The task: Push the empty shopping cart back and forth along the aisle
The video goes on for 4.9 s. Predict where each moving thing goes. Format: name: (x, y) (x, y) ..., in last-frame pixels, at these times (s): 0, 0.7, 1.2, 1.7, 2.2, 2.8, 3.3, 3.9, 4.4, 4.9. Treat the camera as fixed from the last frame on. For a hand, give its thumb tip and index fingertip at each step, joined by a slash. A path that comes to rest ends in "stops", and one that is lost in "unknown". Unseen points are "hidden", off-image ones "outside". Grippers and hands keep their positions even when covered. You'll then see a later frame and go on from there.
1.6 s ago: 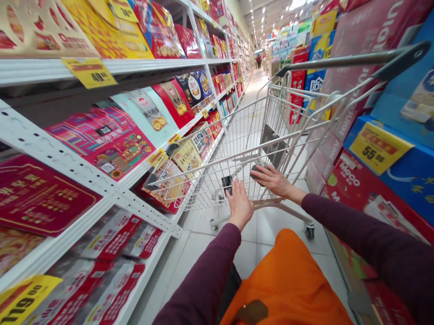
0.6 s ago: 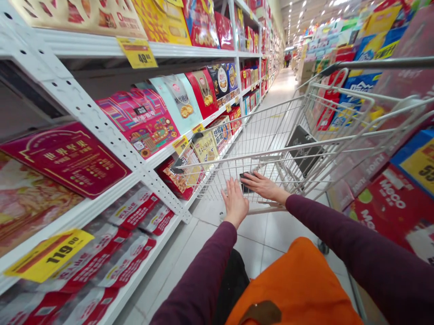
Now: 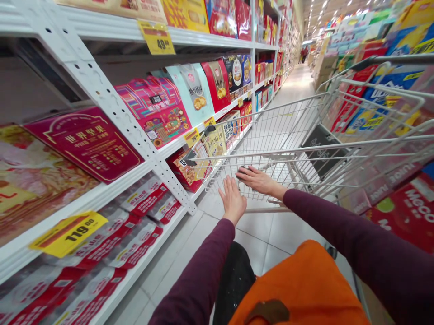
metal wire shopping cart: (292, 153) (275, 160) (270, 161) (274, 154) (274, 160) (271, 151) (267, 151) (269, 143) (264, 144) (265, 141)
dark round scrubbing pad: (243, 172) (220, 166) (209, 169) (232, 155) (294, 143) (255, 151) (265, 151) (271, 161) (285, 166) (282, 163)
left hand: (240, 199)/(233, 179) (225, 203)/(216, 186) (215, 204)/(206, 186) (209, 174)/(203, 158) (203, 172)/(206, 159) (231, 184)/(227, 164) (220, 197)/(219, 173) (246, 193)/(245, 170) (274, 192)/(275, 168) (271, 186)/(271, 164)
right hand: (247, 182)/(237, 181) (226, 178)/(216, 177) (216, 182)/(207, 181) (235, 167)/(225, 163) (303, 152)/(287, 146) (259, 160)/(249, 156) (268, 160)/(256, 157) (279, 171)/(266, 167) (293, 176)/(280, 169) (289, 173)/(277, 166)

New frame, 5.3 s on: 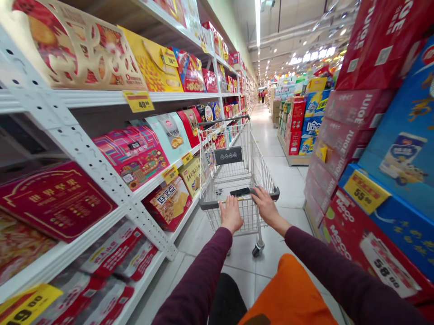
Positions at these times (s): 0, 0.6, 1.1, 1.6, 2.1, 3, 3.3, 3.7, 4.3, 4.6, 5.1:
metal wire shopping cart: (234, 179) (233, 180) (232, 180) (232, 178) (235, 175) (240, 174) (242, 173) (244, 172) (239, 176) (234, 177) (234, 178)
dark round scrubbing pad: (254, 191) (229, 197) (231, 196) (236, 198) (261, 190) (256, 190) (269, 184) (267, 187) (243, 194) (226, 199) (204, 206)
left hand: (239, 218)/(236, 198) (218, 220)/(217, 200) (213, 220)/(208, 200) (208, 221)/(204, 201) (220, 219)/(220, 200) (223, 220)/(224, 200) (220, 219)/(221, 200) (223, 218)/(220, 199) (216, 224)/(212, 203) (210, 226)/(207, 205) (204, 224)/(199, 205)
right hand: (259, 200)/(250, 195) (234, 206)/(226, 202) (237, 205)/(228, 201) (240, 207)/(231, 202) (261, 197)/(254, 192) (257, 198)/(249, 193) (269, 192)/(262, 188) (268, 197)/(260, 191) (247, 202)/(238, 195) (234, 206)/(224, 201) (208, 215)/(199, 210)

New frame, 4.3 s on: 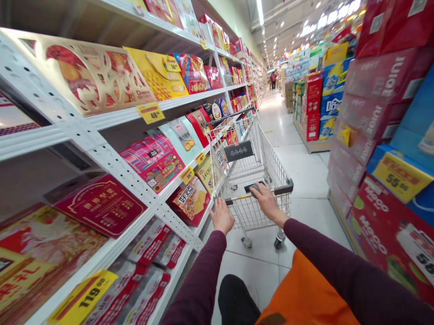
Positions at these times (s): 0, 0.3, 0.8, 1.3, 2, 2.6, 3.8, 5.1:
dark round scrubbing pad: (254, 189) (237, 195) (218, 202) (240, 194) (255, 190) (263, 189) (263, 186) (239, 217)
left hand: (230, 219)/(225, 199) (225, 221)/(220, 201) (219, 220)/(213, 202) (229, 219)/(226, 200) (237, 216)/(234, 197) (242, 215)/(240, 196) (238, 216)/(233, 197) (232, 243)/(226, 222)
right hand: (259, 197)/(249, 190) (246, 201)/(235, 197) (222, 211)/(213, 207) (248, 202)/(237, 198) (265, 197)/(254, 192) (272, 197)/(260, 190) (270, 194)/(259, 187) (242, 225)/(236, 227)

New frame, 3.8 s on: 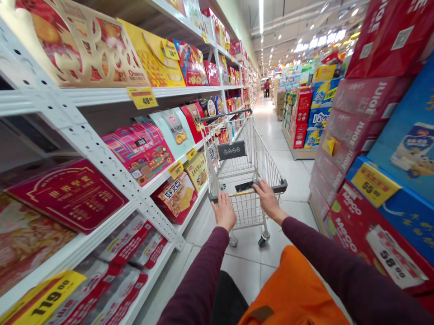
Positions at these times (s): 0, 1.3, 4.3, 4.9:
metal wire shopping cart: (241, 170) (242, 177) (248, 174) (249, 173)
dark round scrubbing pad: (257, 185) (231, 215) (268, 196) (278, 195)
left hand: (230, 214)/(227, 195) (222, 241)/(217, 220) (311, 255)/(316, 238) (255, 224)/(251, 206)
right hand: (263, 194)/(253, 186) (233, 223)/(227, 226) (276, 205)/(266, 204) (286, 203)/(275, 201)

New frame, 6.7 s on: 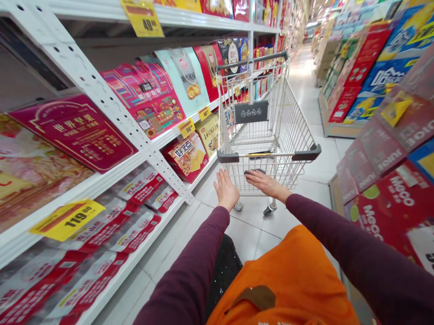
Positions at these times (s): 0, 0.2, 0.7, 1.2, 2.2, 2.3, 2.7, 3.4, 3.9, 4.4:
metal wire shopping cart: (258, 134) (257, 134) (256, 133) (256, 133) (259, 134) (259, 135) (259, 134) (264, 135) (273, 141) (274, 142)
dark round scrubbing pad: (251, 174) (234, 163) (224, 165) (227, 165) (249, 167) (247, 155) (284, 145) (296, 149) (329, 144) (308, 164)
right hand: (254, 181)/(243, 181) (243, 174)/(231, 173) (231, 176)/(220, 176) (233, 177)/(222, 176) (256, 176)/(245, 175) (255, 167)/(242, 164) (287, 154)/(276, 144) (302, 157)/(291, 146) (334, 154)/(324, 141) (319, 176)/(304, 164)

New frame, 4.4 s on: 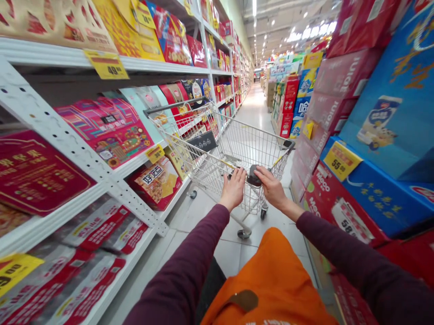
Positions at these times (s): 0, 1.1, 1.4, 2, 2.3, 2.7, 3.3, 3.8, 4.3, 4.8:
metal wire shopping cart: (229, 161) (219, 164) (219, 163) (218, 162) (217, 161) (220, 156) (229, 161) (225, 162) (223, 165) (214, 166)
dark round scrubbing pad: (255, 173) (240, 193) (229, 177) (228, 178) (225, 167) (241, 168) (253, 161) (269, 160) (244, 158) (245, 159)
left hand: (238, 189)/(245, 172) (222, 202)/(219, 183) (222, 200)/(219, 180) (221, 201)/(218, 182) (218, 189)/(215, 171) (224, 172)/(226, 157) (245, 177)/(245, 159) (222, 171)/(223, 155) (224, 177)/(225, 159) (204, 180)/(203, 161)
right hand: (264, 182)/(252, 174) (241, 200)/(234, 201) (234, 186)/(225, 185) (233, 189)/(226, 188) (232, 177)/(221, 173) (247, 175)/(237, 170) (262, 168)/(252, 160) (277, 167)/(268, 157) (251, 165)/(242, 158) (250, 166)/(242, 158)

